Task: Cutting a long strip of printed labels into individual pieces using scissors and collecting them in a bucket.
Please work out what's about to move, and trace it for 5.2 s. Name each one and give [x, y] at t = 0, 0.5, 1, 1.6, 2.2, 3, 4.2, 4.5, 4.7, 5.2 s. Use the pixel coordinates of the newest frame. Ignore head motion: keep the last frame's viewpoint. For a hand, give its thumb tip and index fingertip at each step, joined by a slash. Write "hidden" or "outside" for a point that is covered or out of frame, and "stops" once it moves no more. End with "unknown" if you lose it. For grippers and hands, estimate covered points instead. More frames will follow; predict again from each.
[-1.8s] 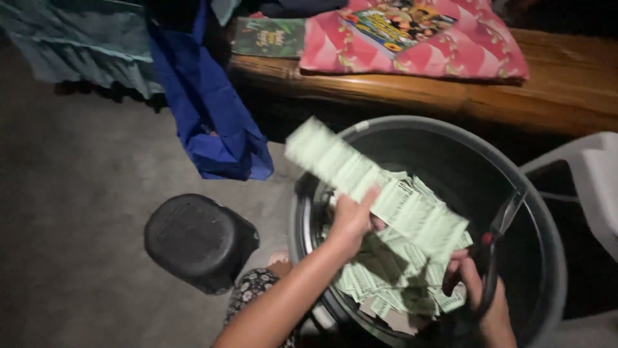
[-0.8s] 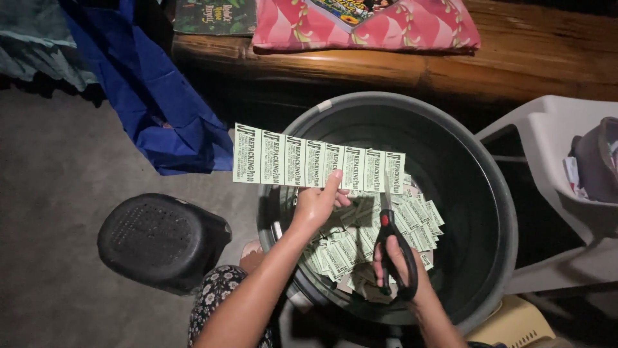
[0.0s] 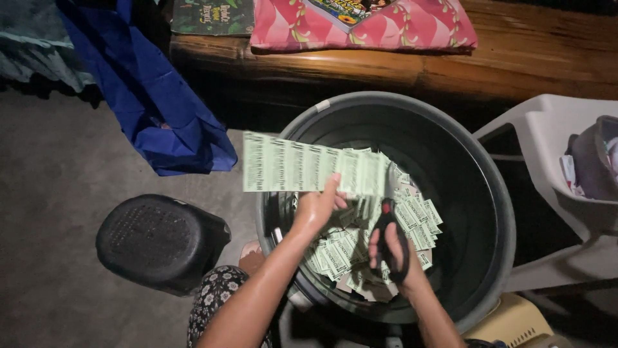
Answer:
black scissors with red pivot: [388, 222] [369, 234] [374, 227] [383, 223] [366, 233] [373, 229] [362, 238] [368, 233] [375, 230] [361, 238]
pale green printed label strip: [315, 168] [316, 171] [319, 173] [318, 165] [319, 166] [334, 174] [332, 177] [337, 182] [334, 181] [324, 164]
left hand: [334, 177]/[341, 211] [339, 178]/[347, 214] [346, 183]/[350, 219] [322, 166]/[322, 166] [326, 169]/[331, 192] [339, 176]/[342, 213] [342, 180]/[344, 203] [354, 187]/[355, 222] [355, 190]/[352, 200] [322, 168]/[321, 165]
right hand: [393, 224]/[370, 241] [379, 234]/[354, 253] [379, 229]/[363, 251] [388, 226]/[367, 244] [379, 234]/[348, 251] [379, 229]/[362, 251] [371, 236]/[348, 256] [376, 234]/[354, 252] [384, 228]/[362, 247] [373, 241]/[339, 251]

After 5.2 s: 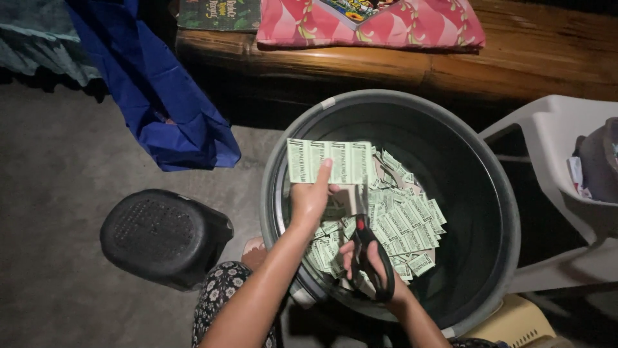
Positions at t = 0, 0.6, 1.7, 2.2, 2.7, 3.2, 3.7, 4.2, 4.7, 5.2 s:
black scissors with red pivot: [364, 237] [371, 231] [366, 236] [365, 236] [379, 233] [360, 240] [363, 237] [380, 228] [449, 213] [470, 218]
pale green printed label strip: [329, 162] [351, 181] [351, 173] [352, 173] [366, 192] [345, 166] [359, 177] [369, 196] hidden hidden
left hand: [327, 166]/[325, 163] [346, 181]/[334, 178] [347, 177]/[347, 180] [347, 180]/[348, 180] [368, 200]/[366, 205] [336, 173]/[338, 177] [349, 183]/[350, 188] [366, 201]/[363, 209] [376, 223]/[367, 194] [382, 241]/[374, 217]
right hand: [377, 240]/[342, 250] [378, 233]/[353, 250] [377, 239]/[345, 252] [368, 240]/[351, 257] [388, 229]/[361, 239] [371, 245]/[340, 253] [368, 239]/[351, 257] [382, 229]/[362, 244] [446, 216]/[420, 227] [457, 226]/[434, 231]

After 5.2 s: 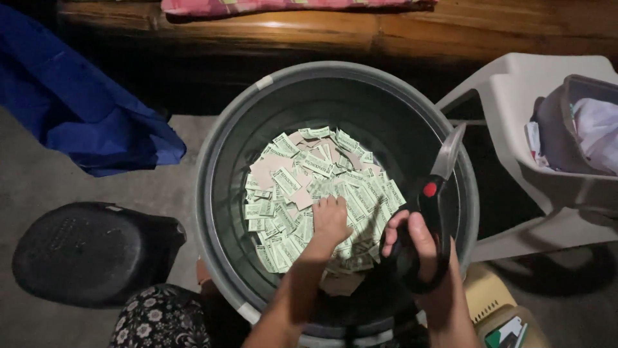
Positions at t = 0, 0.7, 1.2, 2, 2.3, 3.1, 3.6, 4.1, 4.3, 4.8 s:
black scissors with red pivot: [429, 208] [375, 218] [352, 224] [349, 219] [353, 214] [330, 231] [344, 226] [317, 241] [320, 237] [325, 232]
pale green printed label strip: [346, 215] [240, 137] [251, 149] [262, 160] [254, 160] [252, 159] [273, 173] [247, 163] [254, 165] [269, 173]
left hand: [348, 227]/[338, 203] [234, 136]/[237, 136] [244, 151]/[249, 153] [273, 169]/[273, 182] [272, 168]/[271, 180] [274, 164]/[281, 190] [299, 181]/[296, 189] [276, 161]/[295, 198] [286, 166]/[301, 201] [301, 173]/[312, 210]
right hand: [415, 219]/[392, 225] [386, 222]/[351, 228] [363, 226]/[331, 242] [353, 222]/[335, 245] [356, 216]/[336, 238] [337, 233]/[319, 254] [351, 222]/[326, 237] [330, 244]/[296, 259] [333, 236]/[303, 257] [332, 233]/[314, 256]

